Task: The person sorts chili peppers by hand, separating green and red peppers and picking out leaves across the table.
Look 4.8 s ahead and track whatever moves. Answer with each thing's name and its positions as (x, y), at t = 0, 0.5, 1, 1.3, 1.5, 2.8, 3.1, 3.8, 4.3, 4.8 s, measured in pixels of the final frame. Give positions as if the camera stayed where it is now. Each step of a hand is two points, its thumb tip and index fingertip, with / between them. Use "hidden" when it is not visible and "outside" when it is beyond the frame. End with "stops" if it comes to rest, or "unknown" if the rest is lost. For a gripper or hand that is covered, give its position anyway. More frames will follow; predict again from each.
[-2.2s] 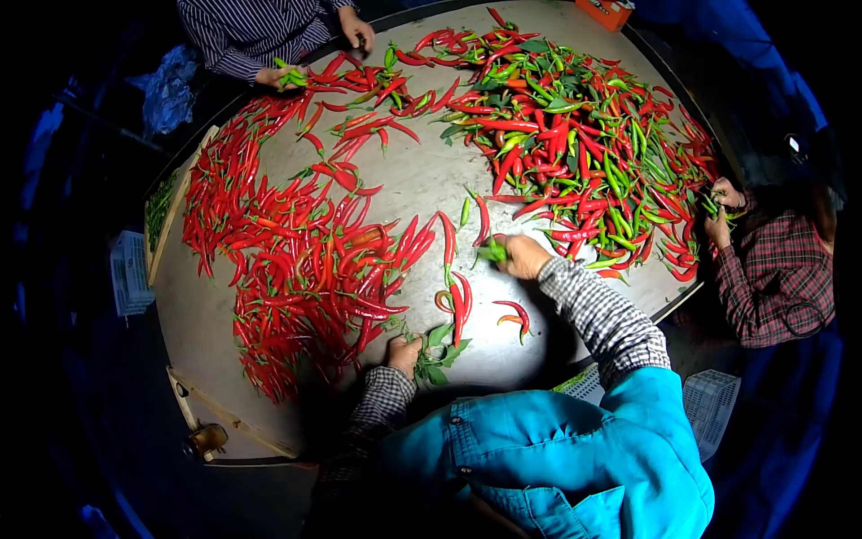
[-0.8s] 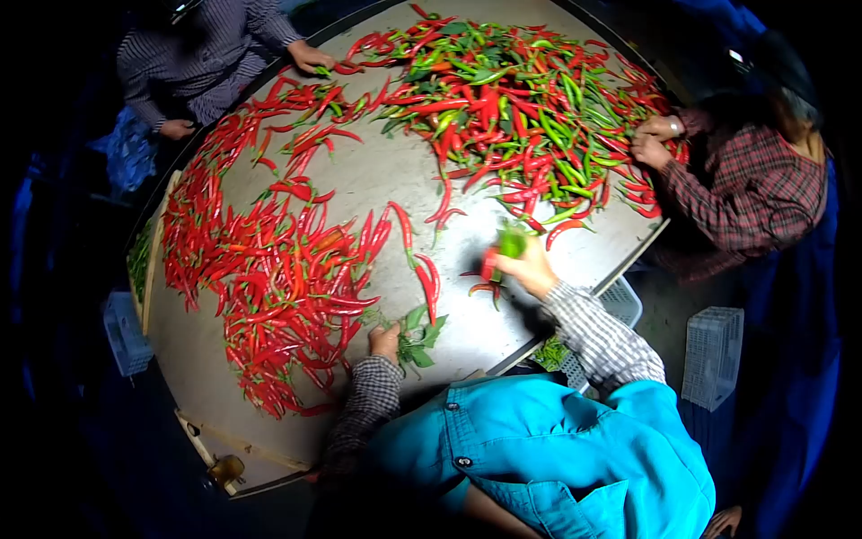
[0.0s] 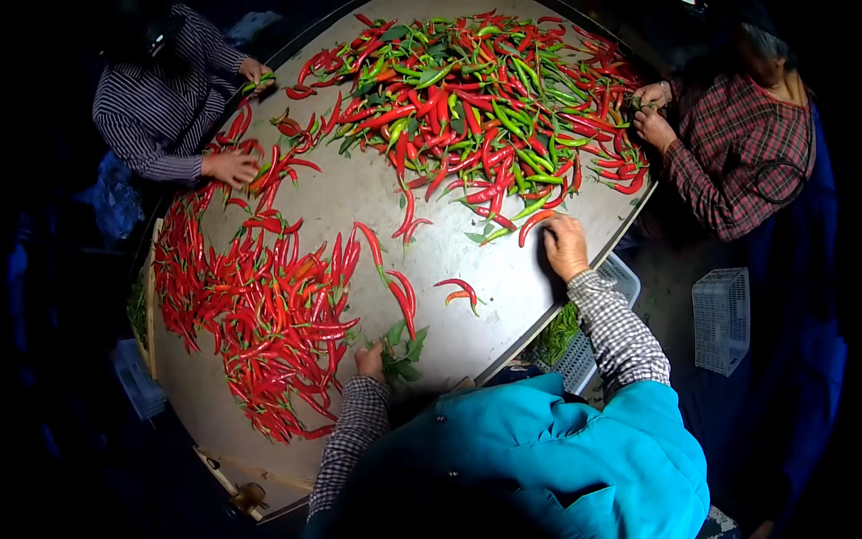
handful of green peppers: hidden (525, 255) (497, 235) (523, 253) (506, 260) (502, 241) (557, 168) (509, 242) (568, 196) (566, 202)
small red pepper: (533, 222) (510, 265) (507, 275) (506, 275) (498, 270) hidden hidden hidden hidden hidden
right hand: (553, 233)/(550, 223) (522, 258)/(527, 252) (502, 240)/(507, 233) (525, 271)/(529, 254) (506, 274)/(514, 265) (490, 241)/(491, 246) (554, 178)/(556, 155) (516, 253)/(513, 235) (559, 208)/(567, 202) (569, 218)/(572, 215)

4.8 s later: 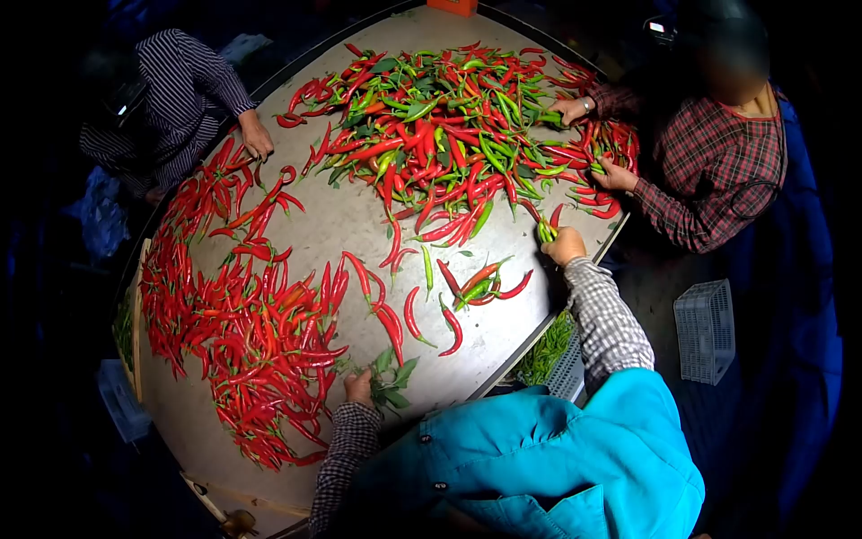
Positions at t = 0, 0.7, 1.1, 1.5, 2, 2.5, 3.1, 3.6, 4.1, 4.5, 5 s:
bunch of green leaves: (389, 383) (388, 383) (390, 384) (391, 384) (389, 384) (389, 385) (390, 383) (389, 383) (391, 382) (388, 386) (362, 391)
handful of green peppers: (547, 232) (561, 280) (539, 282) (547, 277) (554, 265) (605, 326) hidden hidden hidden hidden hidden
handful of green peppers: (477, 290) (477, 290) (477, 290) (477, 290) (477, 290) (477, 290) (465, 300) (477, 271) (503, 272) (476, 332) (481, 296)
long red pepper: (455, 330) (455, 330) (455, 330) (455, 330) (455, 330) (455, 330) (455, 330) (455, 330) (455, 330) (431, 340) hidden
slender red pepper: (517, 288) (524, 309) (510, 292) (517, 295) (527, 301) (527, 301) (527, 301) (527, 301) hidden hidden hidden
left hand: (372, 365)/(371, 367) (373, 367)/(372, 367) (373, 366)/(373, 367) (373, 366)/(373, 367) (373, 366)/(372, 367) (373, 365)/(373, 368) (372, 366)/(372, 367) (370, 366)/(371, 365) (374, 366)/(373, 367) (370, 372)/(371, 374) (342, 383)/(352, 386)
right hand: (550, 246)/(552, 244) (564, 291)/(552, 284) (538, 287)/(531, 276) (545, 281)/(535, 273) (557, 266)/(552, 257) (605, 324)/(599, 325) (477, 305)/(475, 289) (471, 292)/(471, 285) (498, 290)/(498, 277) (478, 339)/(477, 317) (480, 307)/(482, 291)

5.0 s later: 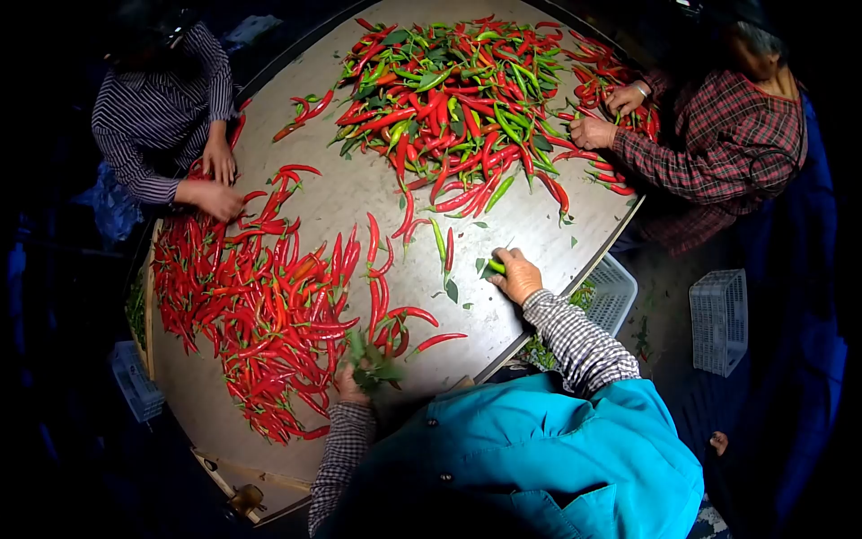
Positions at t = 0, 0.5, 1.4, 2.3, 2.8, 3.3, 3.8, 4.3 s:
bunch of green leaves: (372, 364) (431, 332) (404, 330) (432, 328) (381, 354) (375, 356) stops
handful of green peppers: (496, 267) (452, 301) (499, 187) (569, 210) (540, 201) (513, 193) (527, 187) (428, 248)
left hand: (351, 356)/(361, 359) (415, 309)/(425, 313) (388, 310)/(392, 308) (435, 299)/(428, 288) (370, 326)/(363, 319) (360, 325)/(351, 314) stops
right hand: (494, 278)/(497, 261) (442, 309)/(443, 304) (509, 199)/(504, 188) (574, 207)/(583, 201) (507, 219)/(510, 213) (519, 203)/(524, 196) (516, 194)/(523, 185) (435, 251)/(429, 241)

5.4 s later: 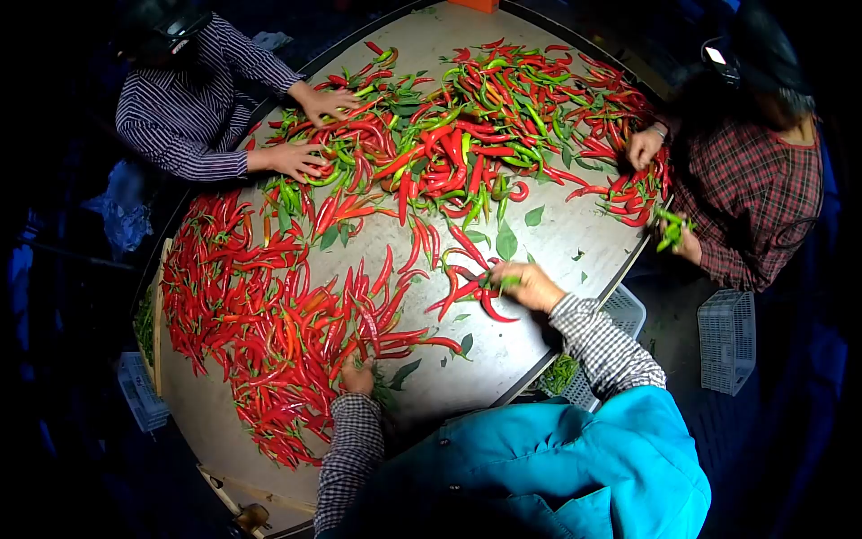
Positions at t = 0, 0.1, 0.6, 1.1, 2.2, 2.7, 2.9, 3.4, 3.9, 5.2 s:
bunch of green leaves: (384, 388) (385, 388) (385, 387) (383, 388) (385, 389) (385, 387) (385, 386) (385, 387) (384, 388) (476, 379)
handful of green peppers: (508, 282) (522, 237) (517, 192) (484, 197) (535, 225) (553, 221) (537, 233) (577, 278) hidden hidden
right hand: (504, 285)/(494, 278) (514, 248)/(510, 238) (511, 206)/(515, 209) (473, 208)/(496, 196) (527, 238)/(527, 225) (544, 235)/(546, 227) (525, 246)/(528, 238) (561, 284)/(560, 276) (612, 348)/(621, 343) (482, 335)/(482, 334)

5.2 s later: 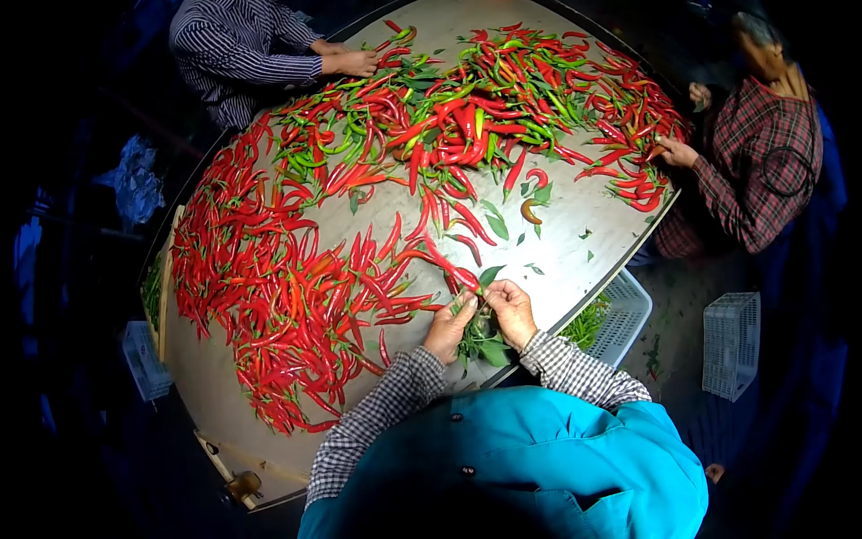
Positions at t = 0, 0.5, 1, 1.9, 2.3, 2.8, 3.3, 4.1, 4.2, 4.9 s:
bunch of green leaves: (480, 337) (455, 342) (473, 365) (474, 358) (459, 357) (454, 337) (452, 339) (479, 322) (470, 321) (415, 368)
red pepper with leafy stem: (443, 263) (426, 285) (474, 296) hidden hidden hidden hidden hidden hidden hidden
smooth red pepper: hidden hidden hidden (491, 210) (560, 180) (539, 191) (466, 299) hidden hidden hidden
left hand: (473, 301)/(481, 297) (447, 310)/(454, 318) (479, 350)/(485, 347) (471, 359)/(469, 360) (456, 342)/(456, 341) (444, 320)/(460, 309) (435, 317)/(448, 317) (477, 319)/(475, 314) (465, 316)/(463, 311) (411, 345)/(410, 343)
right hand: (487, 291)/(487, 291) (479, 283)/(473, 277) (477, 281)/(469, 291) (497, 229)/(505, 216) (543, 199)/(548, 193) (537, 213)/(539, 208) (470, 326)/(456, 303) (471, 261)/(471, 245) (510, 218)/(515, 203) (508, 251)/(506, 250)

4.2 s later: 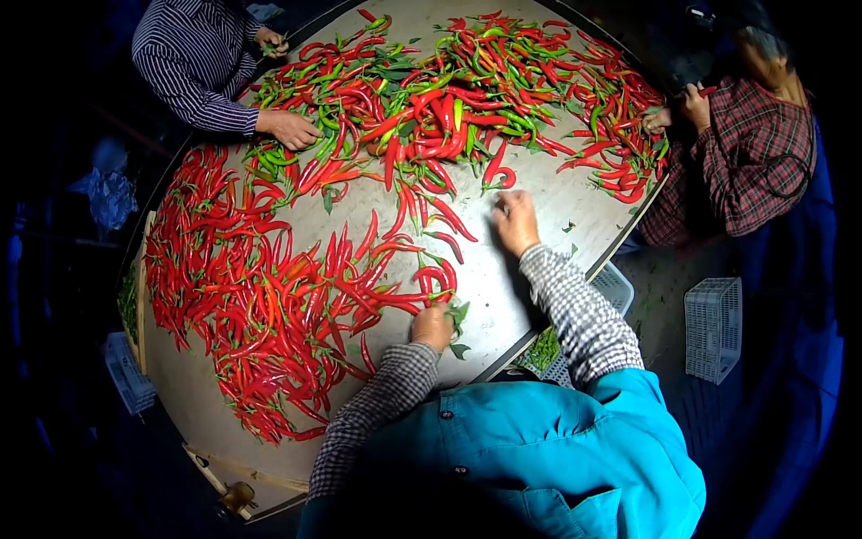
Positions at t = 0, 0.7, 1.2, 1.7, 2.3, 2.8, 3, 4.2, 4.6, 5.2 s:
bunch of green leaves: (454, 321) (400, 372) (417, 372) (386, 351) stops
handful of green peppers: hidden hidden hidden hidden hidden hidden hidden (507, 253) (513, 235) hidden
left hand: (449, 316)/(446, 311) (394, 349)/(393, 346) (424, 360)/(425, 357) (379, 329)/(377, 324) (379, 328)/(373, 321) stops
right hand: (493, 214)/(497, 198) (491, 248)/(488, 246) (413, 250)/(424, 232) (417, 153)/(422, 138) (469, 235)/(467, 208) (464, 175)/(478, 172) (454, 196)/(467, 189) (478, 226)/(479, 226) (496, 225)/(489, 216) (448, 224)/(446, 220)

